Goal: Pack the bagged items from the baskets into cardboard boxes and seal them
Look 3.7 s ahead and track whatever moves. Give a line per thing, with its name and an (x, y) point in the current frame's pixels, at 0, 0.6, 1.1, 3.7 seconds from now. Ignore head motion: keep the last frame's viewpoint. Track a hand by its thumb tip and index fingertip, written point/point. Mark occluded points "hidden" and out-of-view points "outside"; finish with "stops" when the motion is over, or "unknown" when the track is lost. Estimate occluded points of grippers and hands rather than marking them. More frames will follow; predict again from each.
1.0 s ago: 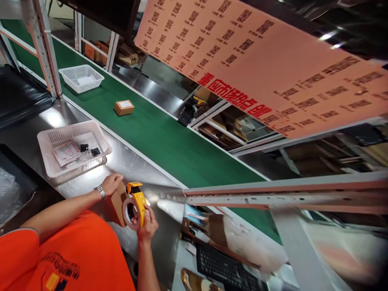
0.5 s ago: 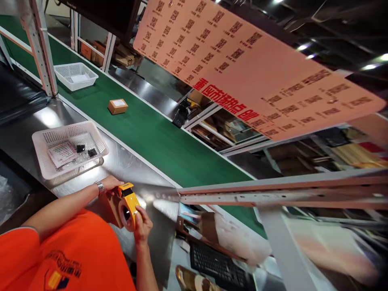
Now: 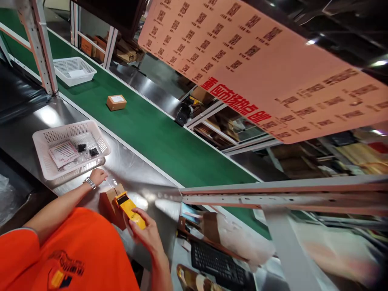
small brown cardboard box: (113, 205) (116, 204) (121, 205) (117, 198)
yellow tape dispenser: (129, 210) (128, 209) (151, 260) (145, 224)
pink printed card: (64, 153) (64, 153) (64, 153) (114, 192)
left hand: (109, 176)/(107, 183) (115, 181)/(110, 190) (116, 185)/(109, 191) (104, 186)/(104, 188)
right hand: (129, 219)/(130, 211) (127, 216)/(128, 208) (150, 263)/(146, 252) (129, 203)/(124, 202)

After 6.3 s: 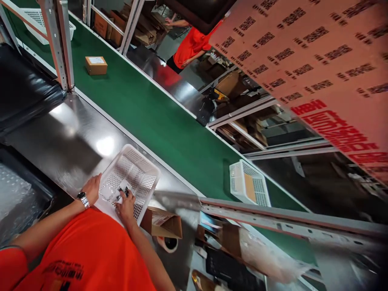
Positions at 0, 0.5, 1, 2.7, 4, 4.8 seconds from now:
small brown cardboard box: (162, 224) (162, 224) (162, 224) (148, 228) (143, 225) (136, 221)
white plastic basket: (128, 184) (130, 191) (113, 184) stops
bagged black part: (119, 197) (120, 214) (138, 226) (194, 283) hidden hidden
bagged black part: (127, 192) (129, 201) (174, 235) hidden hidden hidden
left hand: (94, 189)/(102, 173) (105, 196)/(118, 184) (114, 194)/(115, 191) (133, 214)/(135, 213) (139, 225)/(136, 204) (129, 211)/(124, 194)
right hand: (118, 204)/(120, 192) (127, 202)/(126, 194) (162, 221)/(165, 216) (140, 223)/(142, 215) (147, 226)/(148, 225) (145, 225)/(147, 218)

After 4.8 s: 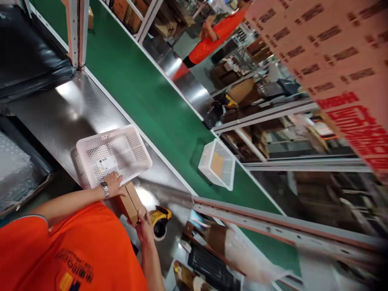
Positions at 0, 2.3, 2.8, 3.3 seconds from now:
yellow tape dispenser: (159, 223) hidden (150, 210) (147, 209)
left hand: (125, 194)/(122, 179) (132, 189)/(133, 181) (132, 185)/(133, 178) (146, 181)/(135, 188)

